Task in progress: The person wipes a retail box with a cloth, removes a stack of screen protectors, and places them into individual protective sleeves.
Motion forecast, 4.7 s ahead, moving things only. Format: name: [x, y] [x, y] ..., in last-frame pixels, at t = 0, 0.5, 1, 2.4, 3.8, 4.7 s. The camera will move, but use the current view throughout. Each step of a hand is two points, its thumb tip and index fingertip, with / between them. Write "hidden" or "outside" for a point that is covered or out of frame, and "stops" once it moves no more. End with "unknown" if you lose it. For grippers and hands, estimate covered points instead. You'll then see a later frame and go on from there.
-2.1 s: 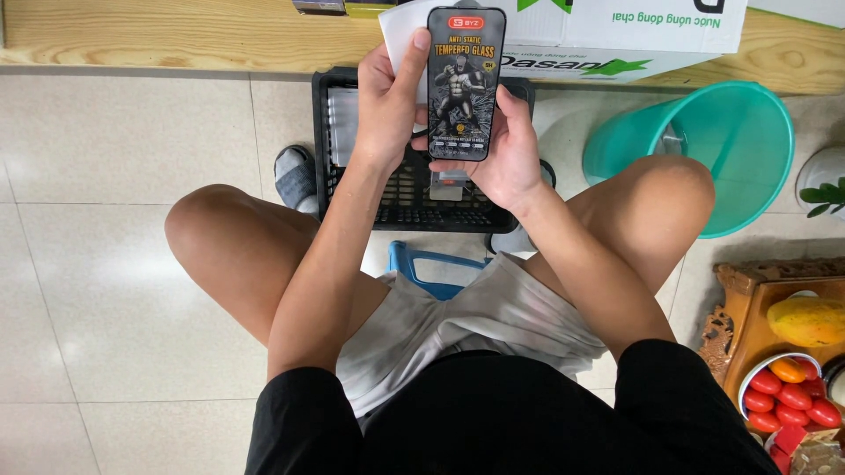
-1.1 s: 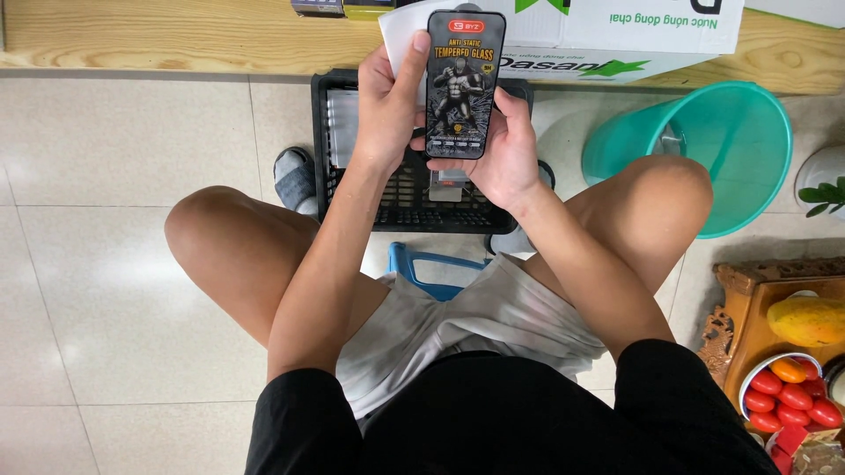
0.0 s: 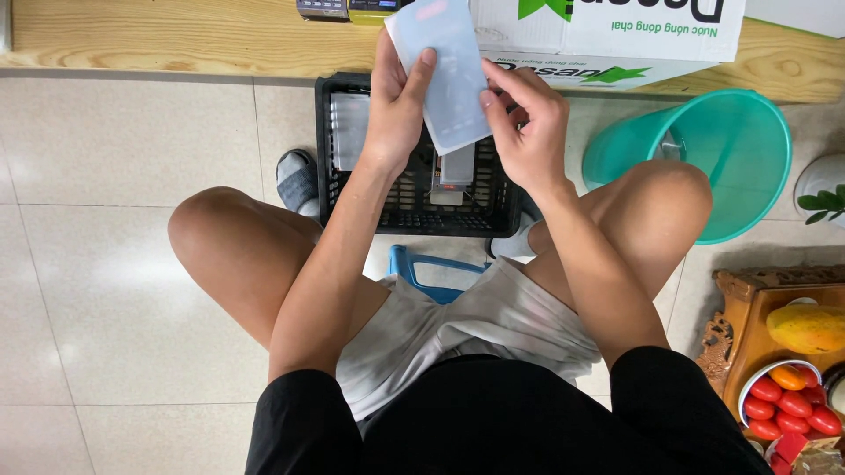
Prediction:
tempered glass screen protector: [446, 73] [454, 73] [456, 70] [574, 55] hidden hidden
white protective sleeve: [399, 37] [407, 34] [407, 36] [491, 146] [478, 127] [441, 159]
left hand: [428, 51]/[425, 24] [437, 51]/[442, 24] [440, 51]/[440, 24] [513, 130]/[499, 144] [488, 92]/[485, 110] [397, 57]/[395, 35]
right hand: [486, 91]/[481, 65] [492, 100]/[490, 76] [490, 100]/[491, 80] [622, 51]/[550, 34] [595, 64]/[521, 50] [422, 185]/[447, 154]

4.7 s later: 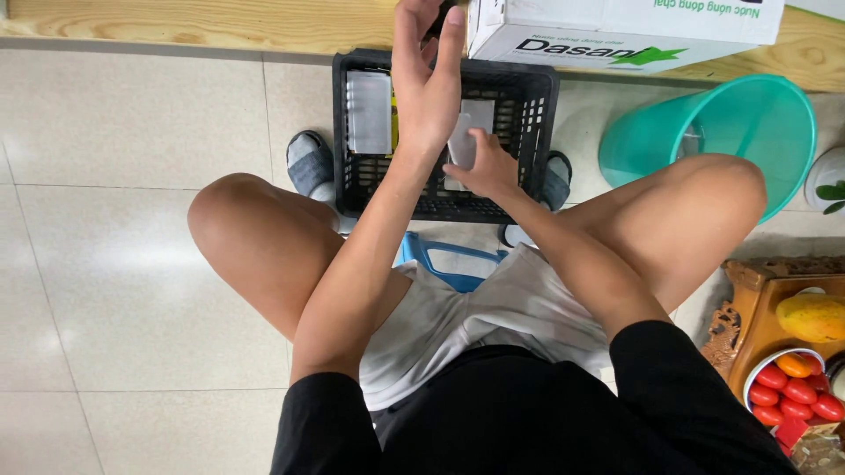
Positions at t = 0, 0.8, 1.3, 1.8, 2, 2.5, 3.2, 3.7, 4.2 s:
tempered glass screen protector: hidden hidden hidden hidden hidden hidden outside [563, 64] [612, 51]
white protective sleeve: [370, 112] [370, 112] [370, 112] [365, 115] [365, 112] [469, 30] [499, 63] [528, 124] [531, 158]
left hand: [451, 20]/outside [478, 78]/[485, 61] [488, 87]/[495, 66] [501, 92]/[506, 73] [501, 90]/[506, 72] [475, 44]/[449, 12] [526, 44]/[536, 44] [551, 117]/[540, 118] [555, 145]/[559, 137]
right hand: [444, 166]/[470, 135] [398, 137]/[398, 138] [370, 133]/[380, 135] [381, 129]/[383, 132] [383, 122]/[389, 127] [507, 27]/[516, 33] [528, 100]/[531, 99] [583, 44]/[574, 48] [636, 86]/[578, 29]

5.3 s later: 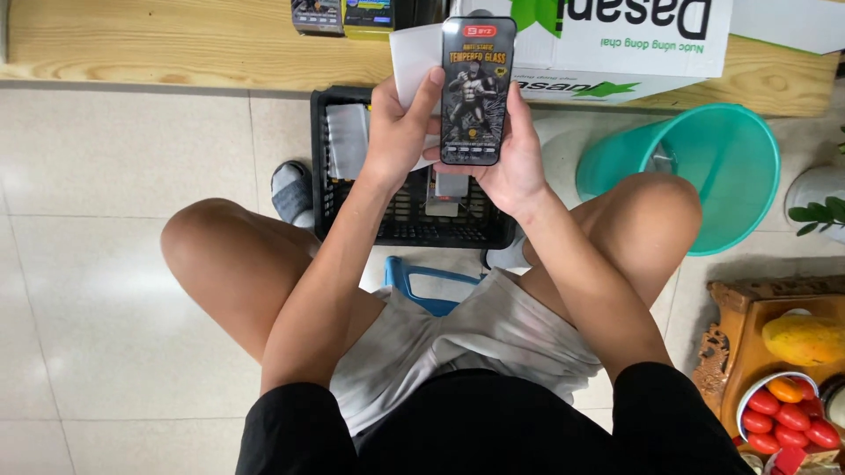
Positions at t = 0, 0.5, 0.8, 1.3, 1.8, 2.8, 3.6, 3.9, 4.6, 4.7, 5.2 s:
tempered glass screen protector: [475, 91] [474, 91] [476, 92] [476, 93] [460, 88] [455, 77] [472, 84] [506, 60] [544, 55] [535, 61] [553, 73]
white protective sleeve: [417, 73] [413, 72] [416, 71] [416, 75] [428, 78] [410, 60] [430, 91] [460, 109] [484, 153] [490, 161] [481, 167]
left hand: [437, 73]/[446, 86] [434, 71]/[439, 91] [440, 74]/[437, 95] [441, 78]/[444, 93] [429, 75]/[457, 75] [435, 70]/[444, 51] [460, 89]/[453, 62] [448, 85]/[460, 98] [494, 135]/[494, 144] [499, 143]/[502, 147] [496, 143]/[496, 156]
right hand: [513, 86]/[444, 89] [510, 89]/[443, 88] [513, 86]/[448, 83] [514, 88]/[451, 85] [462, 111]/[487, 70] [493, 104]/[493, 80] [457, 120]/[503, 55] [485, 86]/[523, 37] [585, 51]/[524, 32] [579, 56]/[512, 36] [629, 43]/outside

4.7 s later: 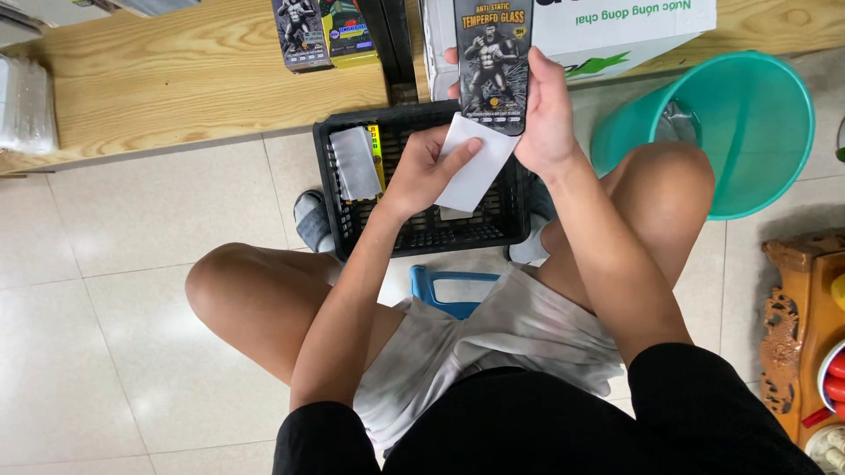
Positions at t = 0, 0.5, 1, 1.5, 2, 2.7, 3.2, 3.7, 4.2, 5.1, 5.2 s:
tempered glass screen protector: [492, 62] [503, 73] [461, 101] hidden hidden hidden hidden hidden hidden hidden hidden
white protective sleeve: [474, 164] [466, 171] [450, 155] [422, 133] [431, 132] [426, 129] [422, 126] [441, 176] [460, 153] [450, 173] [450, 173]
left hand: [477, 145]/[484, 148] [474, 147]/[478, 158] [449, 117]/[458, 130] [384, 90]/[418, 112] [415, 100]/[418, 76] [396, 102]/[403, 105] [412, 117]/[406, 98] [422, 114]/[412, 94] [440, 135]/[431, 115] [501, 181]/[498, 162] [492, 179]/[490, 161]
right hand: [532, 49]/[467, 42] [569, 30]/outside [504, 67]/[456, 81] [457, 104]/[460, 108] [466, 107]/[473, 113] [433, 138]/[446, 90] [422, 150]/[431, 113] [430, 202]/[440, 161] [457, 161]/[476, 143] [362, 193]/[377, 177] [359, 191]/[373, 177]

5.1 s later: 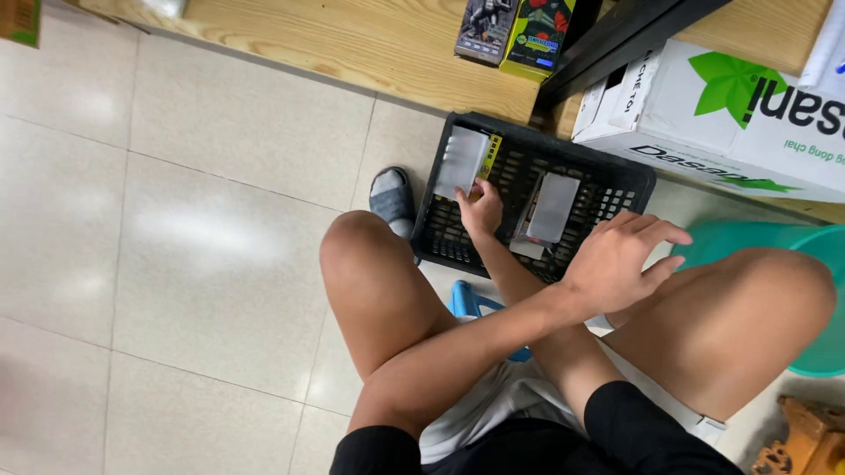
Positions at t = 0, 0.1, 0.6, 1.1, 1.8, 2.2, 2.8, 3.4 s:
tempered glass screen protector: hidden hidden hidden hidden [657, 96] [661, 201] [723, 213] [694, 180]
white protective sleeve: [461, 162] [457, 162] [475, 162] [628, 162] [647, 175] [646, 250] [689, 302] [610, 176]
left hand: [676, 260]/[684, 241] [676, 256]/[684, 240] [668, 240]/[676, 210] [611, 138]/[558, 84] [653, 142]/[644, 153] [653, 235]/[642, 238] [697, 292]/[684, 286] [587, 162]/[593, 151]
right hand: [457, 191]/[475, 182] [454, 187]/[472, 180] [481, 180]/[483, 188] [638, 184]/[627, 192] [619, 241]/[608, 235] [676, 200]/[664, 199] [734, 259]/[703, 193] [749, 179]/[680, 158]

